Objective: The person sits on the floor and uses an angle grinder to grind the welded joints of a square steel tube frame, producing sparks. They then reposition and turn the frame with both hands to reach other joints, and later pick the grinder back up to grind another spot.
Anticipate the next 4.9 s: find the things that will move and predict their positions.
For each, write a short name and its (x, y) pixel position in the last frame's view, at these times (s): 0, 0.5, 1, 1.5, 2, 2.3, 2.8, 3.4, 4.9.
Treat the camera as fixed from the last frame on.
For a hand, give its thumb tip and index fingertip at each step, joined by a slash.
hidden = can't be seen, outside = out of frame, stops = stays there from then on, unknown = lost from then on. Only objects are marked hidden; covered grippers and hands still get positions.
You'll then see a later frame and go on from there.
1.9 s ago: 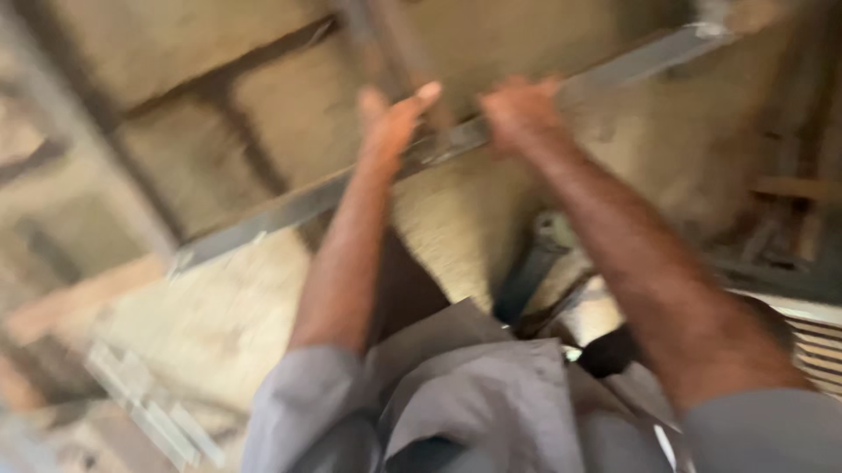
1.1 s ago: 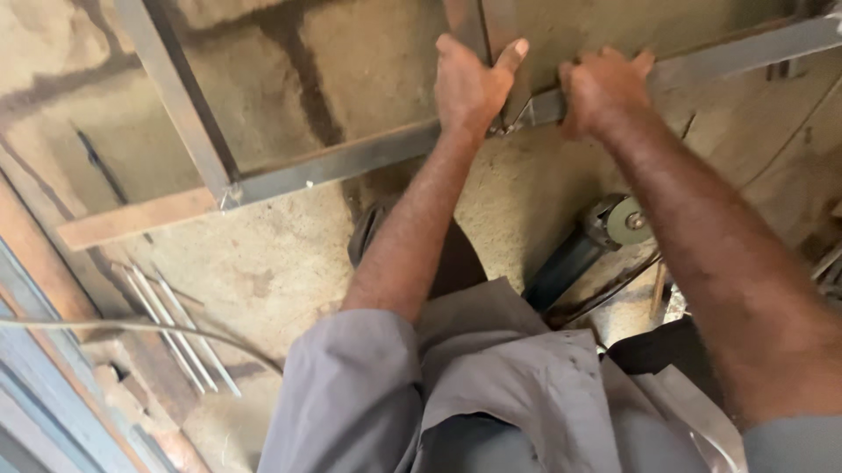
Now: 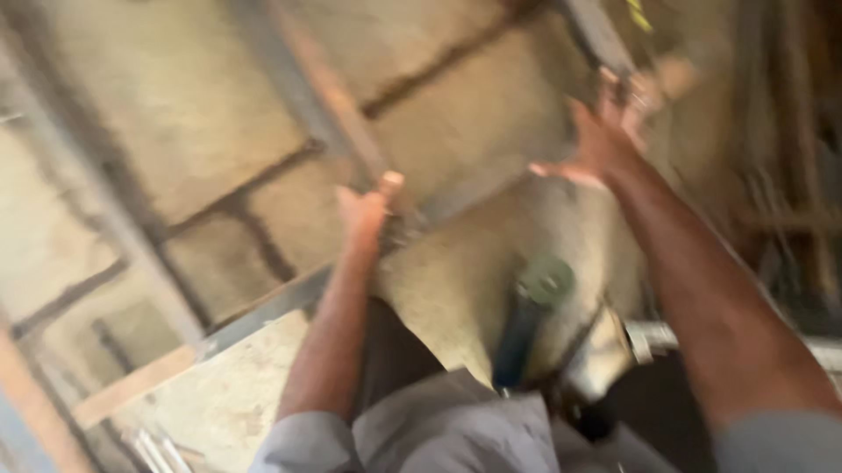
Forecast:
welded square steel tube frame: (375, 184) (392, 181) (411, 212) (416, 207) (402, 183) (402, 186) (402, 184) (402, 186) (415, 212)
left hand: (395, 179)/(352, 181) (403, 171)/(366, 177) (403, 174)/(368, 176) (411, 172)/(361, 176) (408, 164)/(366, 173) (407, 164)/(362, 171) (407, 162)/(344, 165) (408, 161)/(344, 164) (405, 178)/(357, 168)
right hand: (535, 174)/(575, 96) (538, 170)/(583, 90) (565, 168)/(589, 134) (564, 164)/(601, 119) (547, 168)/(592, 88) (557, 166)/(596, 89) (561, 165)/(604, 90) (551, 165)/(600, 89) (557, 166)/(586, 138)

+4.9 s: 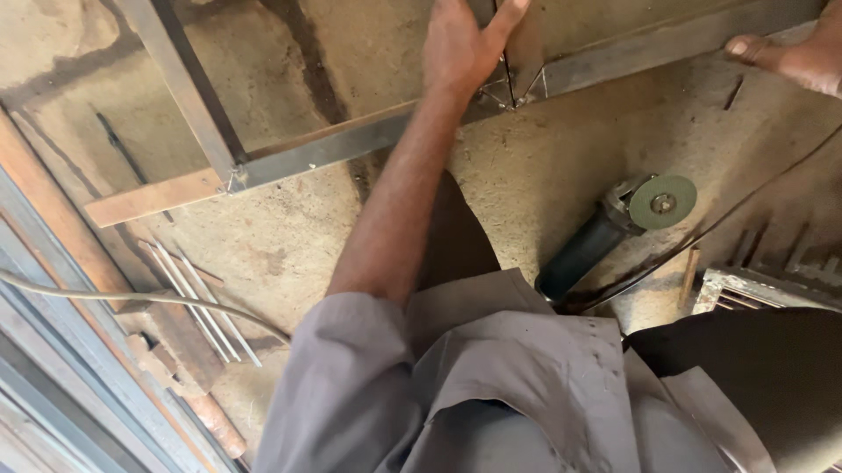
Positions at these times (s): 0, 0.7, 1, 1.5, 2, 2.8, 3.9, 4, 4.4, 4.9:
welded square steel tube frame: (507, 68) (517, 69) (524, 71) (525, 70) (520, 66) (528, 47) (511, 24) (511, 27) (516, 26) (519, 24)
left hand: (523, 10)/outside (477, 122)/(443, 91) (480, 121)/(447, 91) (480, 121)/(444, 90) (475, 122)/(441, 91) (252, 107)/(194, 112) (245, 112)/(213, 126) (245, 112)/(214, 128) (248, 112)/(219, 128) (252, 115)/(225, 127)
right hand: (715, 50)/(770, 17) (585, 124)/(631, 4) (561, 104)/(599, 13) (569, 99)/(602, 17) (581, 98)/(600, 36) (579, 93)/(619, 19) (573, 82)/(588, 36) (574, 80)/(587, 36) (575, 87)/(593, 33) (585, 87)/(599, 37)

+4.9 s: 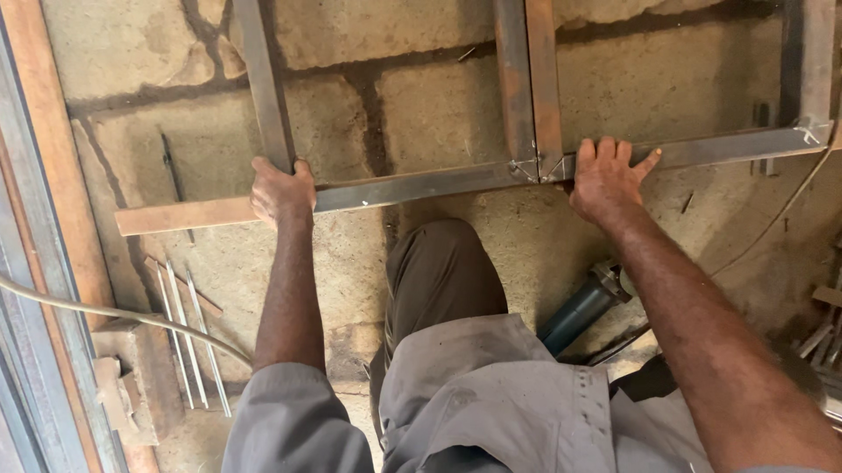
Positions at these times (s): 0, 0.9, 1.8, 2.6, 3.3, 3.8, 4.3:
welded square steel tube frame: (534, 134) (535, 135) (533, 150) (517, 145) (520, 154) (526, 158) (527, 162)
left hand: (300, 162)/(273, 168) (300, 161)/(273, 170) (545, 137)/(495, 110) (534, 138)/(470, 103) (537, 130)/(492, 115) (545, 133)/(489, 105) (546, 137)/(488, 118)
right hand: (575, 188)/(587, 155) (568, 191)/(588, 155) (562, 191)/(585, 150) (555, 170)/(557, 142) (560, 189)/(569, 148) (568, 193)/(579, 145) (563, 194)/(577, 146)

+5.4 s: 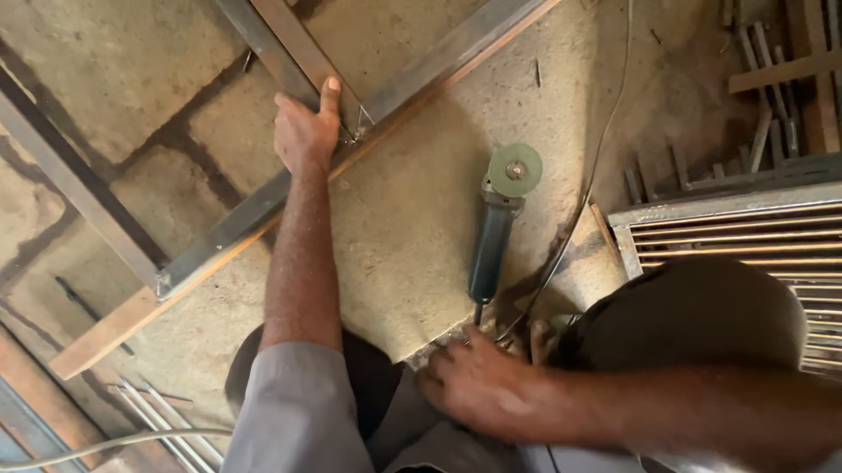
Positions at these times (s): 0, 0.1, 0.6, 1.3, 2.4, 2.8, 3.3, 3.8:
left hand: (336, 81)/(290, 102) (336, 79)/(290, 97) (344, 142)/(299, 127) (433, 117)/(422, 82) (444, 139)/(429, 85) (439, 133)/(427, 86) (434, 126)/(425, 86) (450, 122)/(432, 82)
right hand: (458, 401)/(432, 372) (463, 421)/(431, 390) (495, 442)/(461, 390) (491, 404)/(463, 357) (516, 390)/(487, 342) (515, 393)/(486, 344) (516, 388)/(484, 341) (518, 378)/(491, 335)

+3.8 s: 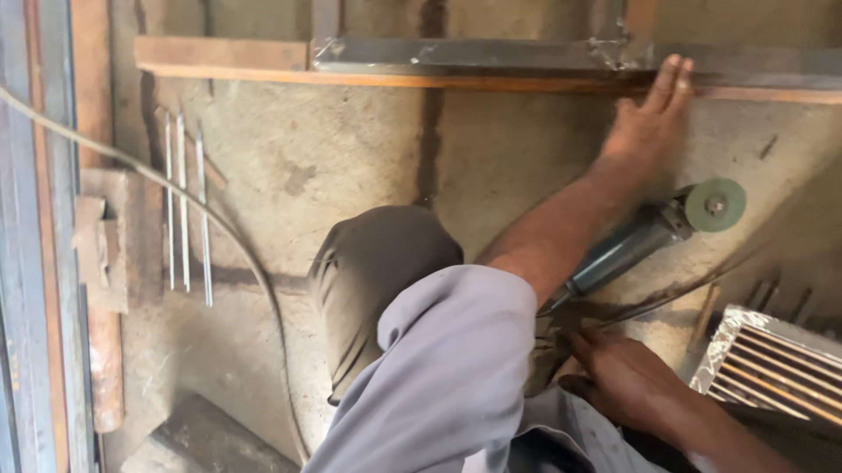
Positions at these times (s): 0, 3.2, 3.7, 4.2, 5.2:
welded square steel tube frame: (621, 37) (616, 52) (610, 56) (613, 52) (615, 47)
right hand: (568, 383)/(561, 331) (645, 153)/(685, 66) stops

